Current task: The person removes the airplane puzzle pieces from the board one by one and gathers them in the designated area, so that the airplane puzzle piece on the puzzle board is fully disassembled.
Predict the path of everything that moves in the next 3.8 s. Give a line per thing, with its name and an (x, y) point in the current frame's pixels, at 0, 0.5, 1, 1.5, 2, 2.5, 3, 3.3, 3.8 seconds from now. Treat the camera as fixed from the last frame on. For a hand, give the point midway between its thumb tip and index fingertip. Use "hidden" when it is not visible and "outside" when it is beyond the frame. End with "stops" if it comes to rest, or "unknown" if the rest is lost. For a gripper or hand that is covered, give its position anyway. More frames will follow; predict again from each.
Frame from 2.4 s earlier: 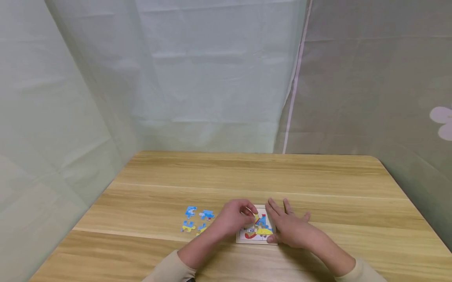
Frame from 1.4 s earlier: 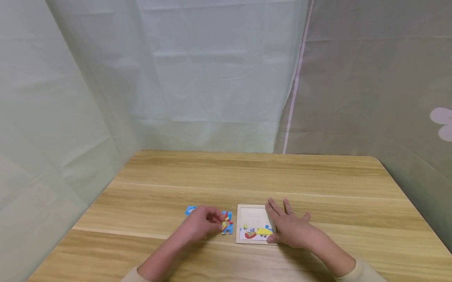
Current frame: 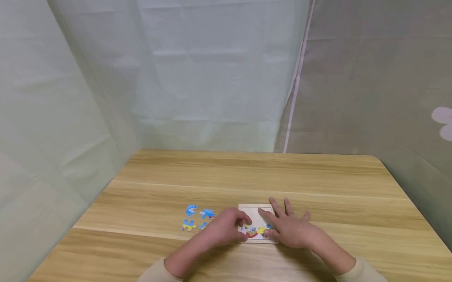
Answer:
white corner puzzle piece with red airplane nose: (247, 233) (247, 232) (246, 232) (247, 233) (236, 227) (213, 232) (191, 242) (185, 245) (183, 245)
left hand: (241, 234) (240, 235) (239, 235) (238, 229) (229, 222) (205, 226) (184, 236) (179, 239) (178, 236)

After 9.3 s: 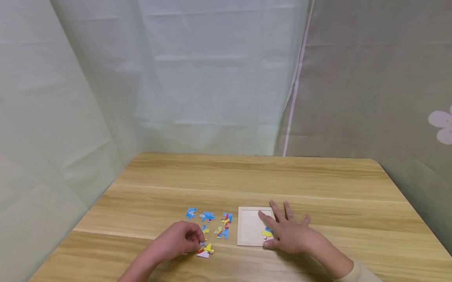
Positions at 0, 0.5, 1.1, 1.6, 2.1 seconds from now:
left hand: (191, 247) (197, 241) (219, 235) (242, 234) (254, 236)

